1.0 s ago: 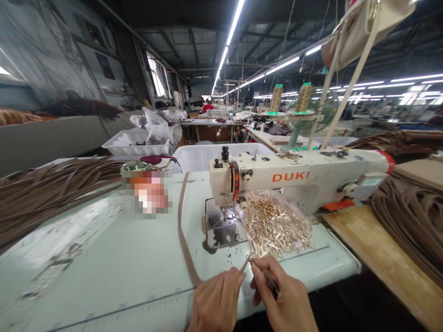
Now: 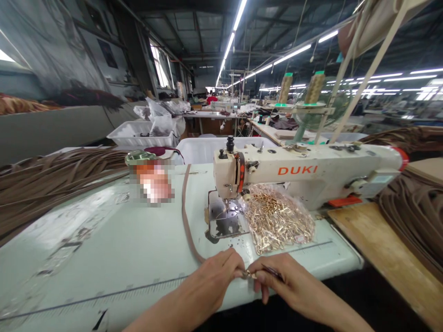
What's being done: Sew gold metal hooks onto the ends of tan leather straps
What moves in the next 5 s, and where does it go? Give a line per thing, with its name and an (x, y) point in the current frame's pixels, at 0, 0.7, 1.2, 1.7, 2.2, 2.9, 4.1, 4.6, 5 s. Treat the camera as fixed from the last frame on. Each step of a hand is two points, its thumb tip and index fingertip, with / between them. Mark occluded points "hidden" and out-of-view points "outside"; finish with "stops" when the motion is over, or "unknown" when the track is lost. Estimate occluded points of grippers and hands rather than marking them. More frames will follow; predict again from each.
tan leather strap: (192, 247) (195, 243) (197, 240) (193, 222) (197, 200) (213, 197) (227, 210) stops
gold metal hook: (248, 273) (258, 271) hidden hidden hidden hidden (229, 222) (227, 216) (226, 217)
small dark thread snips: (273, 272) (273, 282) (272, 288) (258, 262) hidden hidden hidden hidden hidden
left hand: (238, 276)/(246, 283) (243, 271)/(251, 280) (244, 270)/(252, 266) (235, 250)/(238, 253) (222, 223)/(225, 225) (224, 225)/(228, 226) (221, 215)/(230, 214) (217, 214)/(229, 210) (222, 206)/(228, 204)
right hand: (254, 277)/(252, 289) (255, 279)/(254, 285) (255, 282)/(258, 290) (241, 257)/(247, 270) (233, 226)/(230, 227) (236, 226)/(230, 229) (243, 215)/(240, 218) (247, 210)/(247, 212) (233, 214)/(233, 205)

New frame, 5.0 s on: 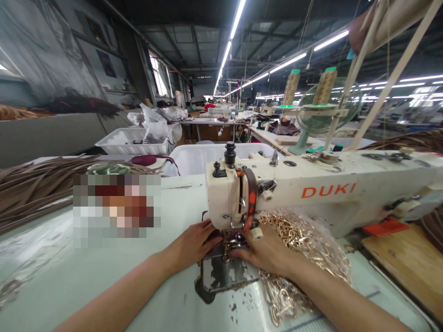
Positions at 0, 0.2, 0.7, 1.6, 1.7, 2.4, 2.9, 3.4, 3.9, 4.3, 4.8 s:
tan leather strap: (226, 240) (225, 240) (224, 243) (166, 227) (180, 223) (180, 223) (182, 225) (181, 223) (182, 231) (154, 318) (167, 239)
right hand: (235, 249)/(234, 234) (232, 265)/(229, 233) (236, 266)/(235, 255) (243, 237)/(246, 238) (244, 237)/(245, 241) (243, 234)/(243, 239) (243, 236)/(243, 240) (245, 238)/(243, 241) (238, 245)/(240, 234) (234, 241)/(235, 234) (236, 253)/(239, 241)

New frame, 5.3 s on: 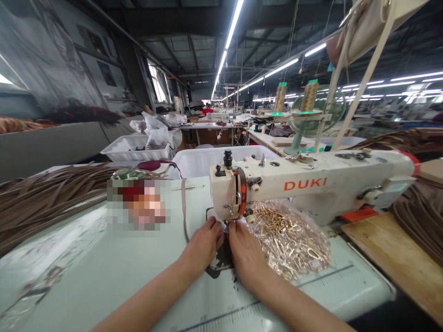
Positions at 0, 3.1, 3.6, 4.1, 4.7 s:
tan leather strap: (185, 226) outside outside (242, 305) (233, 257)
left hand: (220, 233)/(225, 238) outside outside (228, 278)/(228, 248) (237, 285)/(233, 239)

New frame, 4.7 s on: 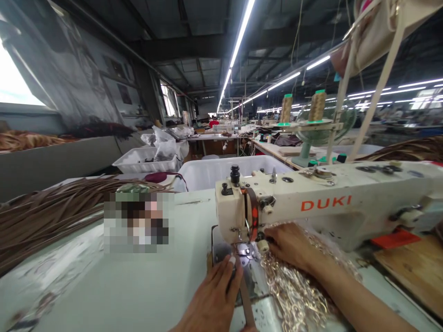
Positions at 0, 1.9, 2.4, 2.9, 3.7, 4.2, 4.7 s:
tan leather strap: (244, 290) (245, 293) (243, 299) (242, 305) (247, 300) (245, 292) (243, 284)

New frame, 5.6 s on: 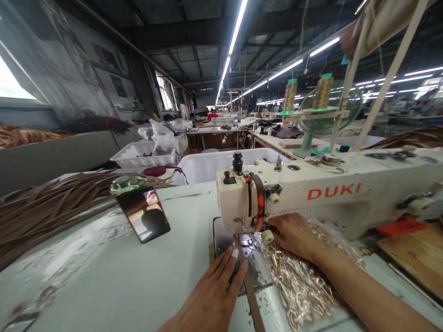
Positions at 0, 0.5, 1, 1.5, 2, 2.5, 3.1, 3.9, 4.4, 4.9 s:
tan leather strap: (250, 290) (251, 293) (259, 319) (253, 295) (245, 267) (238, 247) (237, 242) (209, 206) (195, 227) hidden
left hand: (229, 304)/(247, 263) (244, 323)/(249, 265) outside/(250, 267) outside/(248, 270) (252, 298)/(249, 264) (241, 255)/(240, 239) (239, 254)/(242, 237) (233, 247)/(240, 240) (222, 257)/(236, 247) unknown

